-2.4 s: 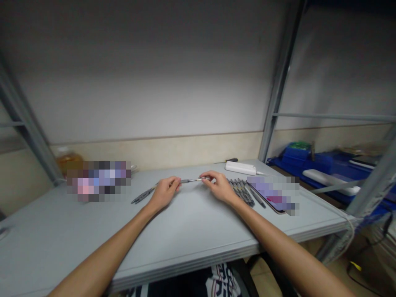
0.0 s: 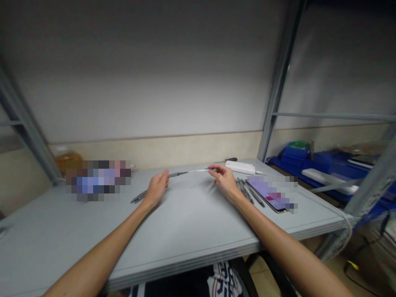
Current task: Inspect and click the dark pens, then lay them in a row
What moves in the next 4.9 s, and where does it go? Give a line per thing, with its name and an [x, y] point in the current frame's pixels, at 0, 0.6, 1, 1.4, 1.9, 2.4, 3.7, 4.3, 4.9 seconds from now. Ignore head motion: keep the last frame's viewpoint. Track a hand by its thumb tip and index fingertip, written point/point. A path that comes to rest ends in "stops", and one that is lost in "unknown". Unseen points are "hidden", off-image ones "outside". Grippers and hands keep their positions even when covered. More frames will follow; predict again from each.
dark click pen: [181, 173] [184, 176] [187, 181] [189, 181] [183, 174] [186, 177] [192, 181] [196, 179] [219, 172]
left hand: [168, 170]/[165, 182] [172, 172]/[169, 186] [177, 176]/[174, 188] [180, 181]/[179, 187] [177, 176]/[175, 177] [178, 178]/[176, 180] [180, 182]/[181, 183] [189, 188]/[189, 187] [186, 190]/[187, 194]
right hand: [209, 171]/[207, 168] [205, 174]/[203, 172] [201, 181]/[199, 179] [200, 179]/[199, 185] [200, 176]/[200, 173] [200, 178]/[198, 176] [203, 180]/[209, 184] [205, 170]/[205, 170] [223, 147]/[225, 155]

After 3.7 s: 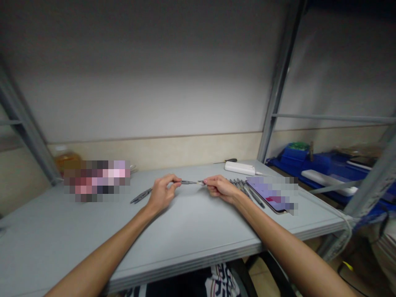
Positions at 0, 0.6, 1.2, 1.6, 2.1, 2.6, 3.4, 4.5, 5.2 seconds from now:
dark click pen: [192, 182] [196, 180] [220, 173] [217, 173] [217, 174] [213, 177] [227, 191] stops
dark click pen: [145, 195] [145, 195] [145, 195] [145, 195] [145, 195] [145, 195] [153, 190] [187, 190] [192, 185]
left hand: [180, 182]/[182, 184] [189, 189]/[189, 188] [186, 191]/[187, 195] [185, 192]/[185, 197] [184, 192]/[184, 197] [177, 187]/[179, 186] [158, 186]/[160, 184] [187, 190]/[187, 196] [185, 186]/[182, 189]
right hand: [203, 181]/[210, 185] [205, 171]/[205, 171] [224, 148]/[225, 156] [217, 150]/[220, 158] [215, 151]/[219, 158] [208, 163]/[203, 164] [221, 183]/[222, 179] [186, 197]/[188, 193] [195, 189]/[199, 199]

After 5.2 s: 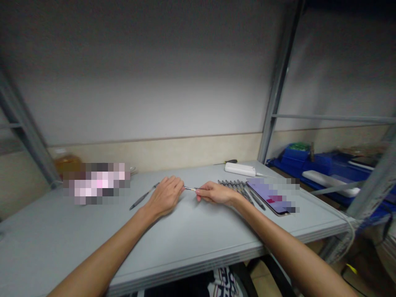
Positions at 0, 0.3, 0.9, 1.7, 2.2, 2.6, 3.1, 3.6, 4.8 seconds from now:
dark click pen: [190, 189] [188, 190] [189, 186] [189, 184] [190, 180] [191, 183] [184, 182] stops
left hand: [185, 188]/[182, 192] [180, 189]/[179, 193] [181, 187]/[182, 189] [179, 181]/[177, 193] [181, 184]/[180, 182] [182, 186]/[181, 183] [174, 174]/[167, 190] [177, 177]/[170, 192] [180, 183]/[176, 184]
right hand: [194, 192]/[199, 202] [193, 193]/[197, 201] [197, 189]/[199, 193] [198, 185]/[197, 187] [201, 180]/[199, 182] [201, 181]/[199, 184] [202, 181]/[200, 180] [200, 184]/[198, 184] [200, 180]/[202, 187]

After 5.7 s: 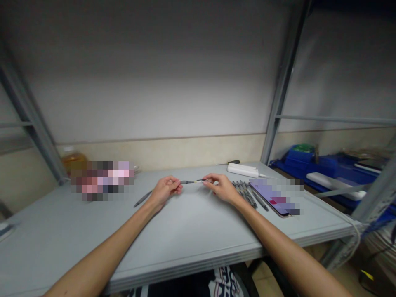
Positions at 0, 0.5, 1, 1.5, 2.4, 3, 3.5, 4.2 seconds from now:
dark click pen: [191, 181] [193, 185] [197, 186] [197, 184] [200, 184] [218, 174] [214, 171] [215, 173]
left hand: [183, 181]/[179, 184] [184, 184]/[181, 185] [184, 191]/[189, 192] [187, 191]/[190, 191] [192, 192]/[192, 191] [173, 188]/[171, 185] [169, 187]/[166, 184] [158, 191]/[164, 188]
right hand: [203, 183]/[203, 181] [206, 184]/[206, 190] [209, 184]/[216, 187] [208, 179]/[214, 186] [211, 167]/[210, 172] [217, 151]/[221, 157] [218, 147]/[219, 157] [219, 147]/[221, 157]

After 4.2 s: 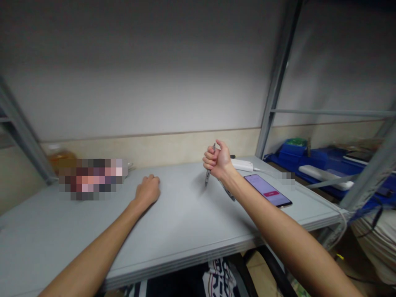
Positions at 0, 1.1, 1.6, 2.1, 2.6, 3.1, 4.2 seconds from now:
dark click pen: [209, 167] [212, 183] [223, 188] stops
dark click pen: hidden [166, 177] [168, 177] [183, 185] [191, 181] [186, 184] [192, 183]
left hand: [153, 188]/[159, 184] [162, 182]/[169, 173] [164, 184]/[169, 172] [179, 185]/[183, 177] [178, 186]/[188, 180] [177, 184]/[179, 186] [191, 187]/[188, 187]
right hand: [214, 142]/[215, 152] [204, 169]/[202, 172] [215, 179]/[216, 177] [194, 186]/[192, 178] [194, 179]/[197, 183] [187, 189]/[190, 190] [194, 179]/[198, 182]

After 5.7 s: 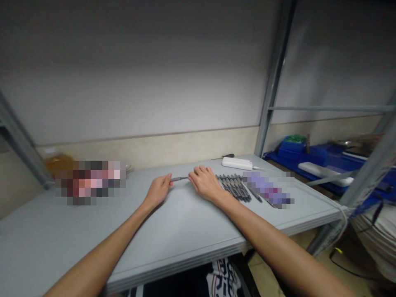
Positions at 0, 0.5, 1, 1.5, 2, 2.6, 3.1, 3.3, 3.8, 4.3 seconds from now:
left hand: [173, 174]/[171, 187] [176, 177]/[176, 176] [171, 172]/[166, 189] [170, 172]/[165, 188] [175, 175]/[172, 189] [176, 177]/[175, 179] [175, 177]/[173, 178] stops
right hand: [188, 179]/[191, 178] [191, 178]/[192, 176] [192, 178]/[191, 177] [193, 177]/[192, 176] [191, 180]/[189, 179] [189, 177]/[190, 175] [192, 172]/[193, 180] [191, 176]/[193, 179] [193, 173]/[195, 182] [192, 176]/[194, 183]

